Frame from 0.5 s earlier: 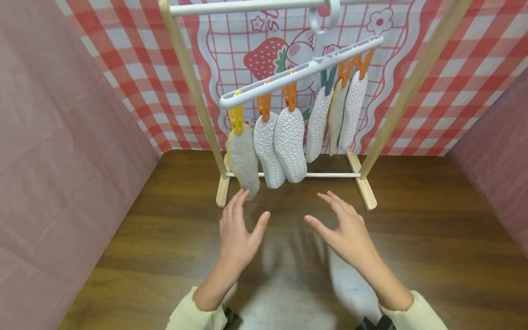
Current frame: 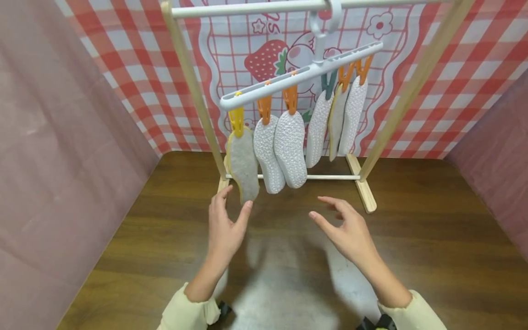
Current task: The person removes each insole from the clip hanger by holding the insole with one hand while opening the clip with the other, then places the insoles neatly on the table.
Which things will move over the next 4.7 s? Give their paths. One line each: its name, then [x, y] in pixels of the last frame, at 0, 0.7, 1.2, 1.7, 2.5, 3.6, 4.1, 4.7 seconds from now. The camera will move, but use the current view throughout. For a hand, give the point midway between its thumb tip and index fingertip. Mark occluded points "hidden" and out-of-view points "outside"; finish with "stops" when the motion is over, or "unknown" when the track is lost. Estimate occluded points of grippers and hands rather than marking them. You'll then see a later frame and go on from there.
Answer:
grey insole with yellow edge: [243, 164] [243, 164] [242, 166] [243, 168] [242, 176] [240, 184] stops
left hand: [246, 194] [243, 175] [245, 170] [243, 170] [240, 175] [237, 179] [236, 181] [235, 183]
right hand: [319, 205] [307, 202] [300, 191] [281, 167] [253, 123] [242, 111] stops

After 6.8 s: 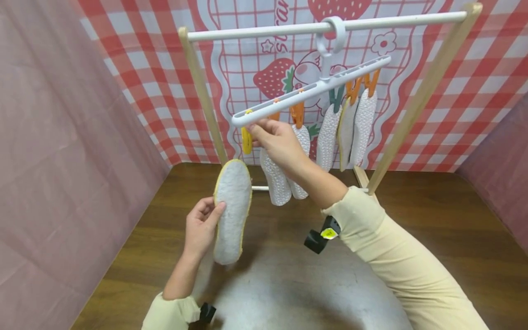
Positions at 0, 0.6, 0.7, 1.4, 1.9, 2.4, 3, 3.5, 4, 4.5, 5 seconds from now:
grey insole with yellow edge: [232, 212] [215, 218] [214, 219] [208, 232] [207, 238] [206, 243] [205, 248] [203, 251] stops
left hand: [229, 202] [213, 209] [212, 209] [210, 217] [209, 220] [209, 223] [207, 228] [203, 232] stops

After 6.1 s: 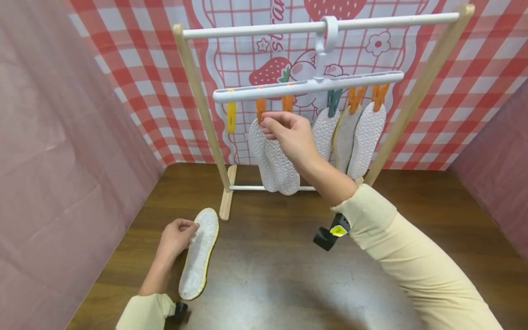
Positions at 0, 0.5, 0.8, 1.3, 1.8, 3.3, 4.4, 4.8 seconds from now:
left hand: [201, 225] [208, 213] [211, 212] [218, 210] [223, 205] [237, 195] [243, 188] [244, 184]
right hand: [268, 119] [270, 114] [269, 112] [275, 112] [278, 114] stops

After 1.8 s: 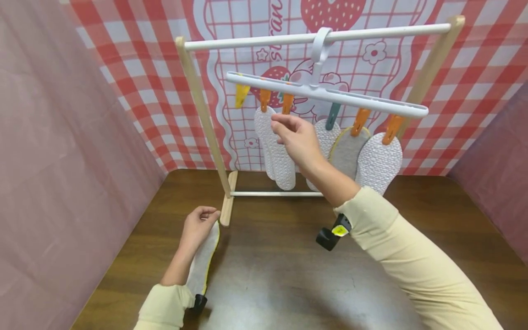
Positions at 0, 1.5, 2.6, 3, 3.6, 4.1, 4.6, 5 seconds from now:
left hand: [223, 211] [237, 200] [243, 193] [245, 190] [248, 182] [250, 177] [252, 173] [253, 169]

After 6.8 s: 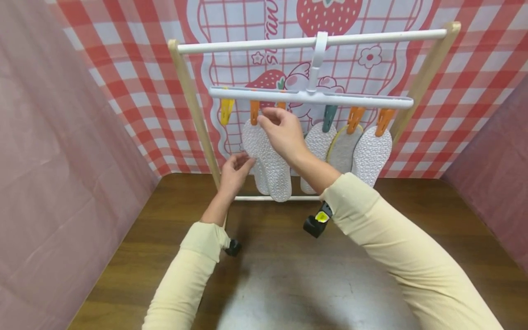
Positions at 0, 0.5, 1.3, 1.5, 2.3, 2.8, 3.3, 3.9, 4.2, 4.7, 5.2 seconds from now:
white textured insole: [253, 155] [255, 160] [256, 168] [256, 169] [253, 171] [256, 176] [256, 179] [254, 186] [253, 189] [251, 197] [250, 211]
left hand: [256, 157] [258, 162] [257, 168] [256, 170] [254, 174] [253, 177] [251, 178] [249, 183] [248, 186] [246, 192] [244, 203]
right hand: [265, 114] [264, 113] [260, 113] [259, 112] [255, 119] [258, 121] [259, 123] stops

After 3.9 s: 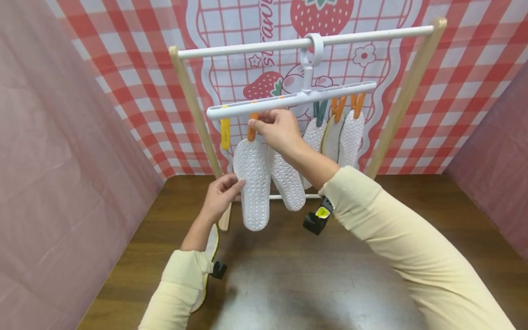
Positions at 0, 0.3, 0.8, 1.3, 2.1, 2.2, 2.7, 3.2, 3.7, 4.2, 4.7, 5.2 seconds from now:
white textured insole: [253, 183] [253, 187] [251, 194] [250, 208] [248, 224] [247, 227] [245, 235] [243, 244] [242, 254] [241, 259] stops
left hand: [249, 182] [249, 184] [246, 191] [245, 201] [245, 215] [244, 217] [243, 224] [242, 231] [241, 238] [241, 242] [240, 244] [237, 245]

